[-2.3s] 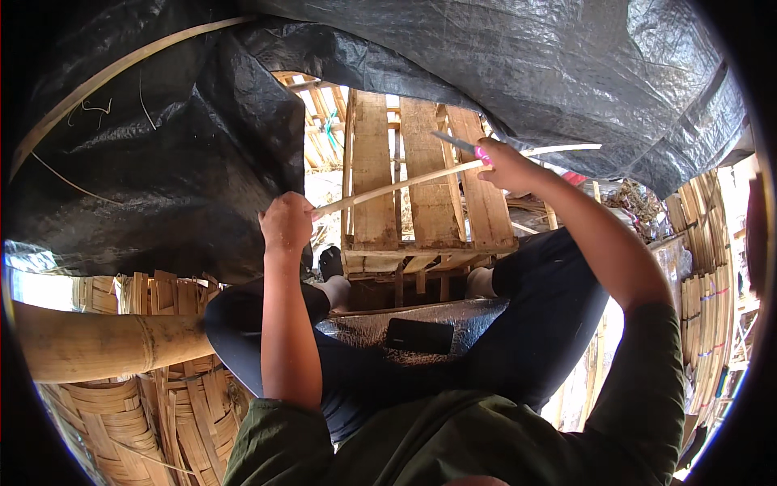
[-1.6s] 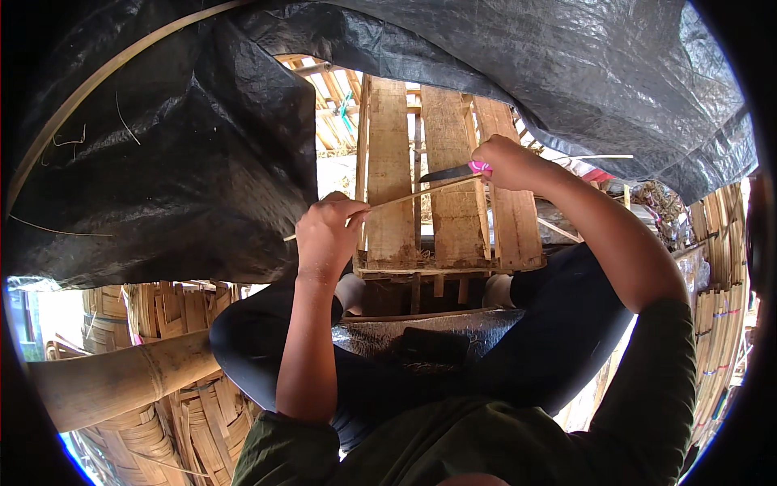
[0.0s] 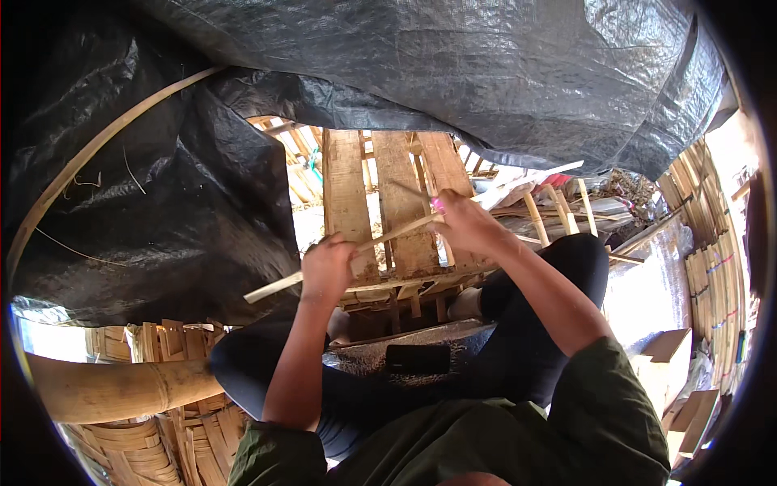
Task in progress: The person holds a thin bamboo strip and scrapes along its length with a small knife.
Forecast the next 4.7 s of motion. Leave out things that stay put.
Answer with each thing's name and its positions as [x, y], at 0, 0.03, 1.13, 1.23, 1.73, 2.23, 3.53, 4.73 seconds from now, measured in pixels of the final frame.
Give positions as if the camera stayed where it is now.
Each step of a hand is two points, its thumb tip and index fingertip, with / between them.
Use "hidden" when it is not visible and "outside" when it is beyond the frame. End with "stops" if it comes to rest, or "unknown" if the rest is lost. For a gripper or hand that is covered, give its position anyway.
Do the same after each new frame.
thin bamboo strip: [410, 226] [407, 226] [413, 214] [412, 214] [410, 215] [410, 219] [404, 221] [416, 208]
small knife with pink handle: [427, 199] [437, 194] [472, 186] [471, 190] [469, 191] [459, 195] [442, 199] [493, 182]
left hand: [354, 253]/[355, 249] [349, 252]/[350, 250] [371, 236]/[365, 232] [371, 237]/[364, 235] [373, 236]/[366, 234] [376, 240]/[365, 240] [378, 238]/[368, 237] [374, 232]/[370, 228]
right hand: [440, 217]/[439, 209] [445, 214]/[446, 203] [479, 187]/[484, 197] [477, 191]/[485, 204] [469, 193]/[477, 216] [466, 190]/[474, 207] [451, 194]/[461, 210] [490, 183]/[495, 202]

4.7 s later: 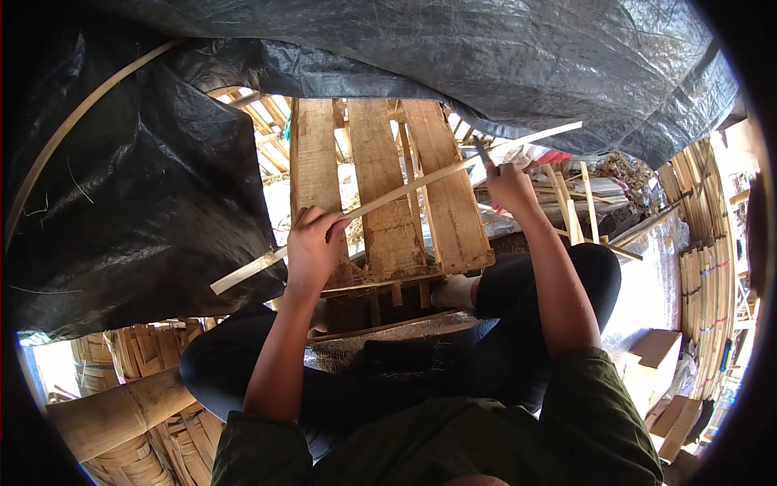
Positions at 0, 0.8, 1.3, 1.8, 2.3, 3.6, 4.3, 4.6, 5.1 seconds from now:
small knife with pink handle: [488, 163] [425, 183] [455, 167] [477, 157] [462, 163] [433, 171] [419, 201] [439, 194] [434, 207]
right hand: [485, 164]/[488, 186] [433, 187]/[439, 211] [457, 174]/[465, 195] [479, 158]/[486, 175] [472, 162]/[478, 187] [448, 172]/[462, 186] [434, 197]/[441, 205] [448, 207]/[459, 201] [449, 212]/[459, 210]

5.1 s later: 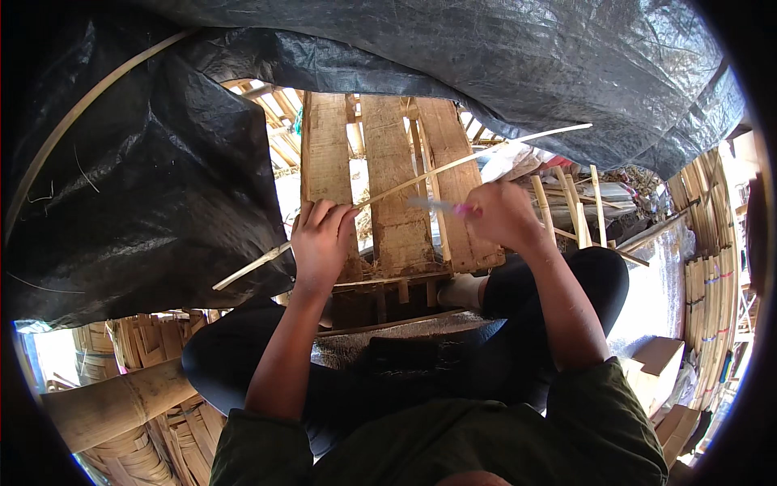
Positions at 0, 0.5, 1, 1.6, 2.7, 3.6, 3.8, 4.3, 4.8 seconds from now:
thin bamboo strip: [399, 187] [403, 185] [411, 195] [419, 194] [417, 182] [409, 180] [392, 181] [379, 181] [402, 180]
small knife with pink handle: [449, 208] [451, 220] [440, 189] [447, 179] [489, 155] [483, 154] [478, 153] [463, 154] [476, 146]
left hand: [354, 213]/[350, 209] [354, 212]/[348, 210] [363, 215]/[357, 214] [367, 219]/[359, 212] [361, 207]/[355, 206] [344, 201]/[340, 203] [322, 204]/[316, 208] [265, 231]/[256, 236] [336, 216]/[325, 213]
right hand: [464, 213]/[474, 212] [467, 225]/[476, 222] [458, 194]/[460, 184] [458, 184]/[466, 184] [487, 155]/[494, 173] [490, 155]/[495, 168] [486, 153]/[491, 166] [471, 156]/[475, 165] [483, 149]/[488, 162]

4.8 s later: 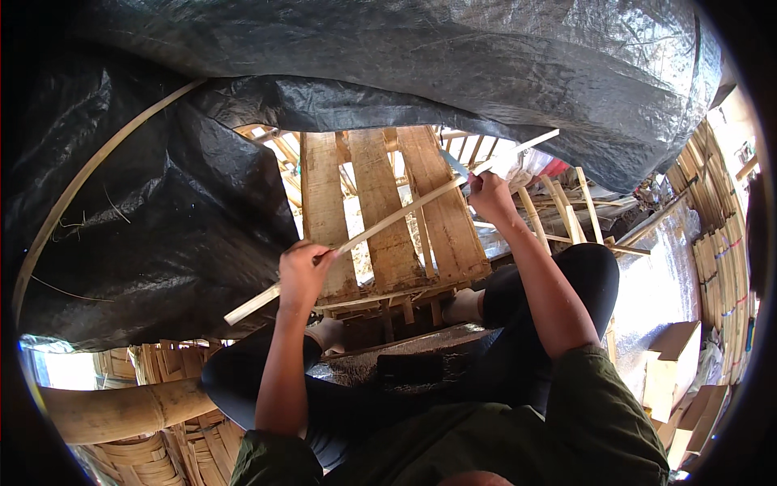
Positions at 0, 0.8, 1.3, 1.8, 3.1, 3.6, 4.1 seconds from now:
thin bamboo strip: [396, 216] [408, 219] [409, 219] [409, 222] [412, 225] [407, 226] [404, 225]
small knife with pink handle: [466, 175] [474, 182] [473, 187] [480, 187] [482, 190] [480, 189] [488, 185]
left hand: [339, 252]/[329, 250] [359, 245]/[349, 249] [358, 247]/[348, 249] [359, 250]/[348, 252] [361, 249]/[350, 252] stops
right hand: [473, 177]/[479, 189] [477, 180]/[484, 197] [474, 185]/[482, 202] [484, 189]/[490, 201] [484, 189]/[492, 203] [489, 197]/[497, 201] [487, 193]/[498, 199]

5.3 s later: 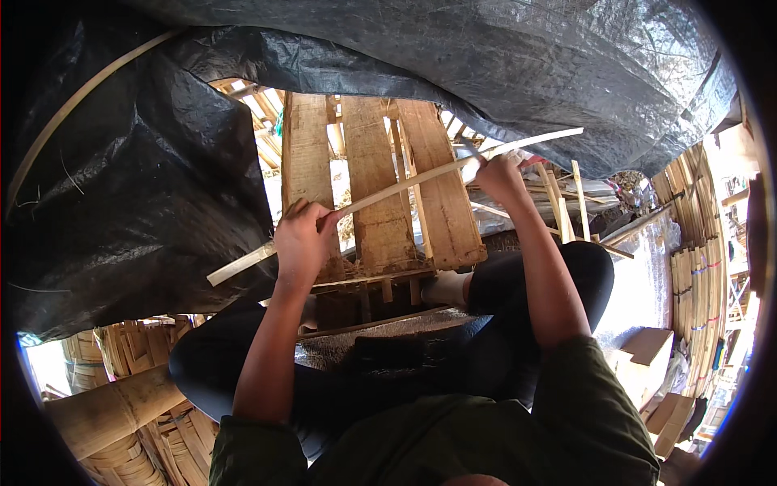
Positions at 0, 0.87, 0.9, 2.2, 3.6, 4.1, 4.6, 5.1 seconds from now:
small knife with pink handle: [480, 158] [501, 151] [489, 166] [489, 181] [448, 219] [472, 185] [530, 164] [477, 173]
right hand: [468, 165]/[477, 185] [497, 156]/[495, 181] [481, 166]/[481, 192] [485, 168]/[484, 189] [457, 217]/[468, 217] [481, 191]/[496, 190] [530, 174]/[538, 172] [485, 180]/[488, 174]

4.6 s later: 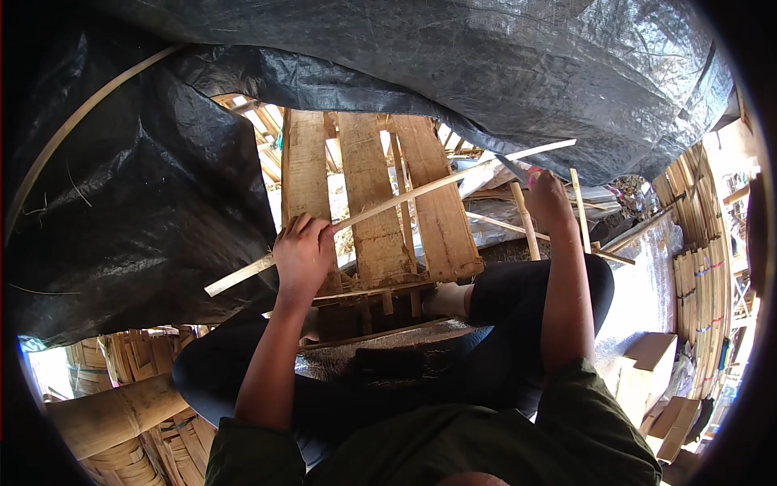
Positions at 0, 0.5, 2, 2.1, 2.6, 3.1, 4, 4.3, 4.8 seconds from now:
thin bamboo strip: [388, 204] [396, 212] [343, 232] [343, 233] [340, 230] stops
small knife with pink handle: [522, 174] [470, 186] [418, 200] [435, 181] [477, 178] [486, 169] [513, 162] stops
left hand: [330, 227]/[322, 231] [321, 230]/[317, 232] [341, 236]/[336, 233] [340, 235]/[334, 231] [342, 235]/[333, 231] [345, 234]/[336, 233] [337, 233]/[331, 230] [333, 234]/[327, 231] [328, 233]/[326, 229]
right hand: [522, 185]/[531, 181] [478, 193]/[481, 187] [434, 199]/[434, 197] [449, 190]/[452, 190] [482, 177]/[485, 192] [486, 173]/[488, 190] [511, 163]/[509, 174] [510, 165]/[508, 177] [505, 169]/[500, 183]

